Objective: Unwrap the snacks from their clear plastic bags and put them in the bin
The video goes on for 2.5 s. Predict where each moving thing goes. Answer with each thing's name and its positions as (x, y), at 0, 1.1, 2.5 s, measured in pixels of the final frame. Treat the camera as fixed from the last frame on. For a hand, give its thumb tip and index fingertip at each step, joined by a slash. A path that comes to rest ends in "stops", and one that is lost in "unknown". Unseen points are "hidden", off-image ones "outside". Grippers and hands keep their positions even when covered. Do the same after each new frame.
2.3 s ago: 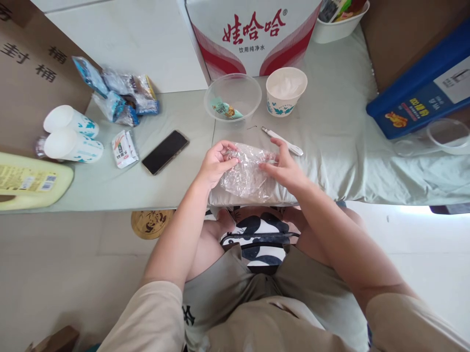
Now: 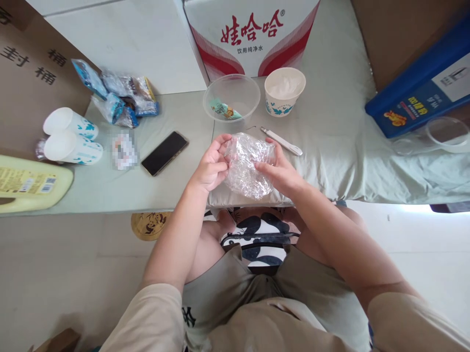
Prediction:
clear plastic bag: (248, 165) (252, 153) (260, 146)
left hand: (230, 167)/(229, 139) (248, 162)/(243, 158) (262, 150)/(253, 139)
right hand: (254, 164)/(261, 143) (261, 156)/(263, 157) (261, 158)/(260, 158)

